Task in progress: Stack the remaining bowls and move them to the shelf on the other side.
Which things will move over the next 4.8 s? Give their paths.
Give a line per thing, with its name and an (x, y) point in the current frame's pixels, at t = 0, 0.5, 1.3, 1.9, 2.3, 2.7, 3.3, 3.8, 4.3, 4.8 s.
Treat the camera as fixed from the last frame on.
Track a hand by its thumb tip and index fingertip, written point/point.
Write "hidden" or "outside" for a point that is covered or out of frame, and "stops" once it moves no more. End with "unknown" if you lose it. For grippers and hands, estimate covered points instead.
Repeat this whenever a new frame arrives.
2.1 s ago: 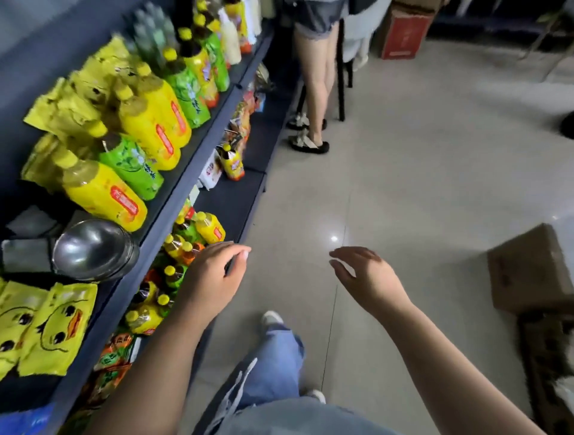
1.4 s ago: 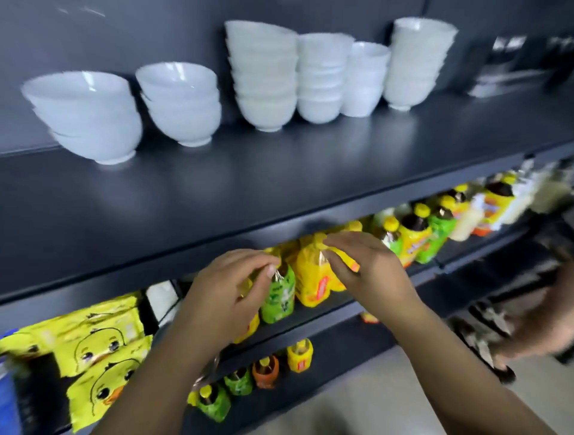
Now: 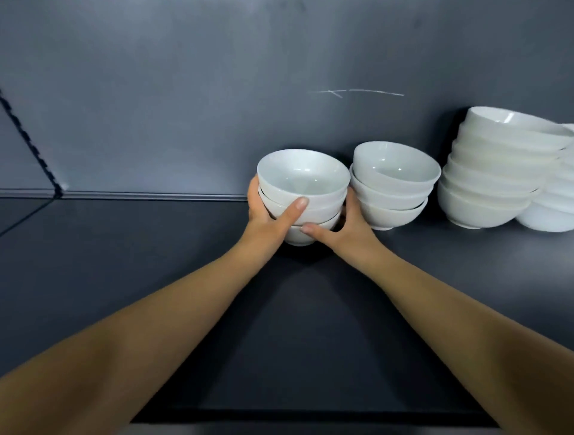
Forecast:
stack of three wide white bowls: (303, 196) (286, 248) (199, 267) hidden hidden hidden hidden outside outside outside
left hand: (308, 203)/(273, 166) (289, 266)/(253, 201) (205, 298)/(168, 214) unknown
right hand: (297, 226)/(325, 176) (302, 271)/(309, 209) (224, 285)/(239, 203) unknown

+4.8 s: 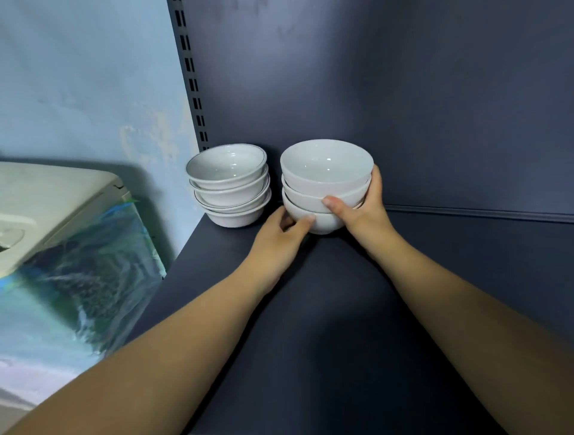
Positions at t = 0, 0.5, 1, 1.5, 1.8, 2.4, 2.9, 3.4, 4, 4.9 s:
stack of three wide white bowls: (326, 185) (324, 186) (327, 199) stops
left hand: (311, 214)/(310, 202) (308, 218)/(310, 208) outside unknown
right hand: (317, 202)/(351, 158) (313, 200)/(350, 165) outside unknown

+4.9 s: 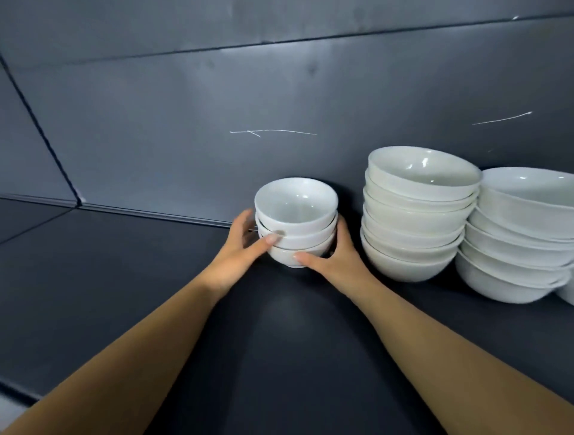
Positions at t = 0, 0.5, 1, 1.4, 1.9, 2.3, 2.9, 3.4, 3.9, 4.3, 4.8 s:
stack of three smaller white bowls: (297, 222) (282, 247) (288, 251) (193, 378) hidden hidden outside outside outside outside outside
left hand: (285, 239)/(266, 209) (271, 269)/(261, 221) (279, 261)/(260, 223) outside/(148, 316) unknown
right hand: (289, 259)/(319, 207) (285, 289)/(309, 236) (288, 276)/(314, 220) outside/(226, 322) unknown

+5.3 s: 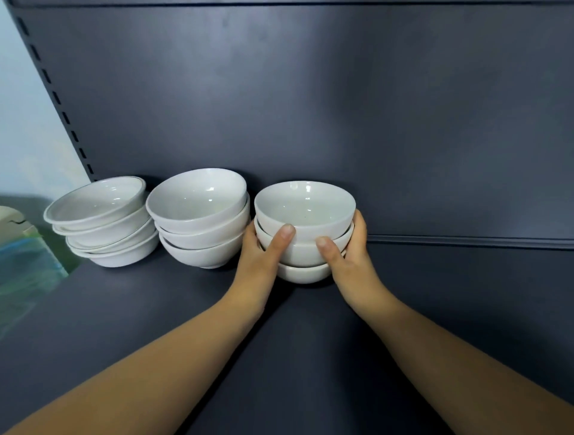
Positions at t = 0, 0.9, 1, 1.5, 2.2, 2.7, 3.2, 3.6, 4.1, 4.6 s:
stack of three smaller white bowls: (304, 231) (314, 212) (312, 212) (312, 212) hidden hidden hidden hidden hidden hidden
left hand: (304, 225)/(287, 204) (292, 238)/(285, 237) (298, 268)/(301, 277) unknown
right hand: (315, 242)/(333, 200) (328, 250)/(349, 235) (341, 292)/(342, 280) unknown

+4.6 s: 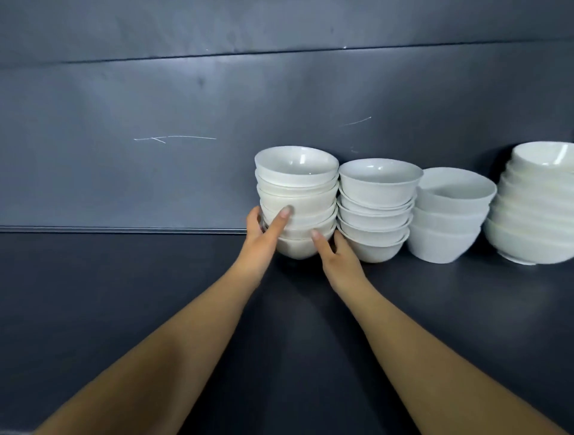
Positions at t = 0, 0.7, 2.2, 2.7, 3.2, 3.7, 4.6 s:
stack of six cream bowls: (297, 202) (270, 229) (270, 236) (266, 241) (269, 239) (248, 256) hidden
left hand: (298, 206)/(275, 201) (258, 247)/(241, 216) (235, 224)/(239, 194) (224, 236)/(226, 200) (234, 257)/(239, 217) (249, 300)/(227, 245) unknown
right hand: (307, 230)/(318, 215) (290, 266)/(299, 269) (273, 228)/(284, 193) (273, 224)/(282, 194) (276, 261)/(294, 212) (256, 297)/(269, 235) unknown

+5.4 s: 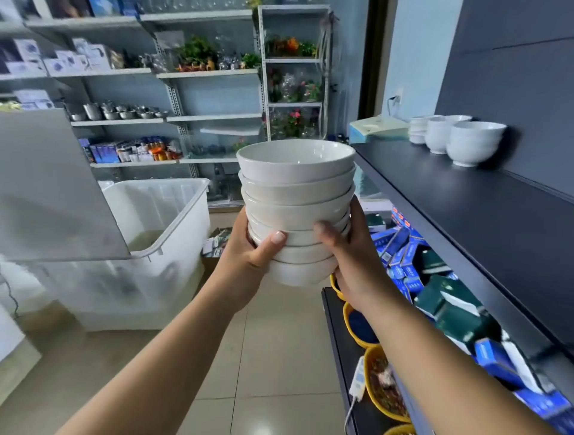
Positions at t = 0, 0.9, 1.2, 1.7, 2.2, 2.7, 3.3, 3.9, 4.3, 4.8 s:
stack of six cream bowls: (297, 212) (376, 137) (413, 144) (451, 142) (487, 137) (503, 134) (497, 133) (401, 132) hidden hidden
left hand: (295, 231)/(289, 199) (362, 138)/(378, 139) (403, 144)/(423, 147) (433, 143)/(466, 143) (479, 141)/(492, 161) (498, 144)/(508, 159) (480, 148)/(482, 154) (344, 201)/(351, 215) (272, 258)/(275, 277) (176, 372)/(178, 397)
right hand: (310, 226)/(321, 186) (366, 139)/(398, 133) (400, 155)/(438, 141) (449, 159)/(501, 147) (484, 150)/(531, 143) (493, 146)/(542, 142) (498, 150)/(531, 154) (342, 223)/(349, 235) (219, 305)/(220, 317) (91, 397)/(84, 415)

